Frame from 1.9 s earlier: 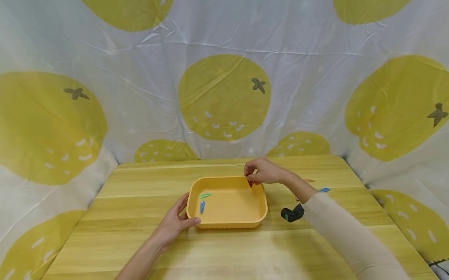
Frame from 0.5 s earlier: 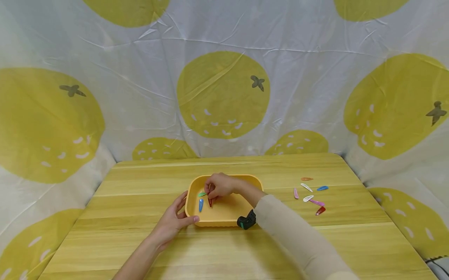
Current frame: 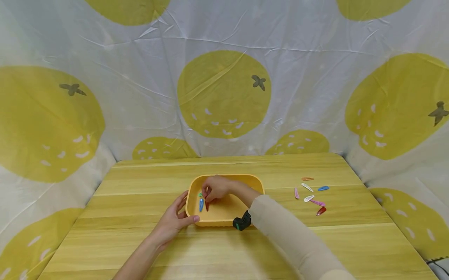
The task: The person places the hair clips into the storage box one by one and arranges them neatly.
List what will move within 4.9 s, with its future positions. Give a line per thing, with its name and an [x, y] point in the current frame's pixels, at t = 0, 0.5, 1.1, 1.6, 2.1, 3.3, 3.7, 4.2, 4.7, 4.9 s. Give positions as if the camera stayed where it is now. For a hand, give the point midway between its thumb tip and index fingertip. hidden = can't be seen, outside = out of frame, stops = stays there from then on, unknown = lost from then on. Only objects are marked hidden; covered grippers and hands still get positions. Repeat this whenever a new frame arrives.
right hand: [202, 201] [202, 202] [203, 198] [210, 192] [222, 185] [267, 176] [277, 180] [291, 187] [302, 198] [308, 202]

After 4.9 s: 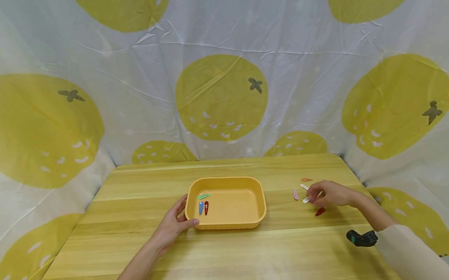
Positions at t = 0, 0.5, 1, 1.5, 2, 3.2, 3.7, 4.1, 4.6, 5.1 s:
dark red hair clip: [320, 212] [319, 212] [318, 210] [315, 204] [305, 195] [264, 179] [249, 176] [239, 178] [222, 183] [212, 191]
right hand: [306, 203] [314, 211] [316, 215] [313, 208] [303, 199] [263, 181] [247, 179] [237, 179] [220, 184] [209, 193]

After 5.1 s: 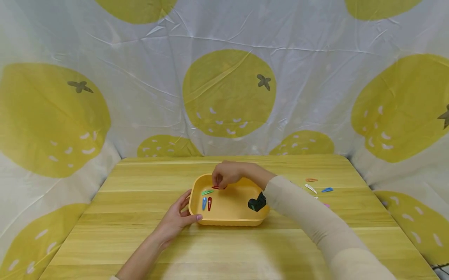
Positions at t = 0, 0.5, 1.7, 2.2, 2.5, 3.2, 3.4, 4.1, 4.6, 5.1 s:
right hand: [213, 189] [213, 196] [213, 194] [221, 188] [226, 185] [241, 180] [245, 180] [265, 176] [287, 180] [304, 185]

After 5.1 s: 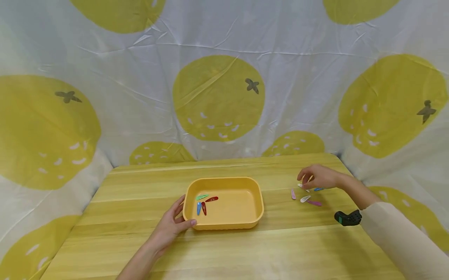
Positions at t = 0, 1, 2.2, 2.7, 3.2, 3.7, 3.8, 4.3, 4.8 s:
bright pink hair clip: [315, 203] [314, 199] [312, 192] [303, 186] [294, 184] [285, 183] [283, 182] [273, 178] [258, 178]
right hand: [296, 185] [309, 201] [307, 195] [301, 189] [291, 186] [282, 184] [280, 184] [270, 180] [255, 179]

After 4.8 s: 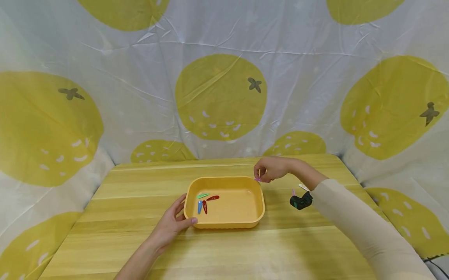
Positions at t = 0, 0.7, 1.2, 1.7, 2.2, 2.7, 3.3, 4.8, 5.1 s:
bright pink hair clip: [259, 180] [233, 183] [218, 190] [213, 198] [214, 203] stops
right hand: [256, 181] [227, 184] [214, 192] [207, 201] [208, 204] [209, 204] [210, 200] [238, 186] [246, 182]

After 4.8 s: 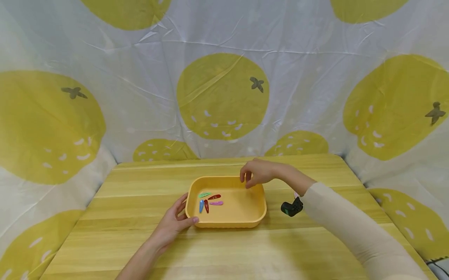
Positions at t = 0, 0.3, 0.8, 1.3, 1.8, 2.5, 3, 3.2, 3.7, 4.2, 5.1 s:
white hair clip: [307, 199] [307, 199] [307, 199] [307, 199] [307, 199] [307, 202] [306, 202] [306, 202] [304, 197] [299, 190] [283, 178]
right hand: [240, 186] [247, 182] [264, 180] [282, 181] [295, 189] [302, 202] [306, 205] [306, 205] [306, 200] [300, 193] [282, 182]

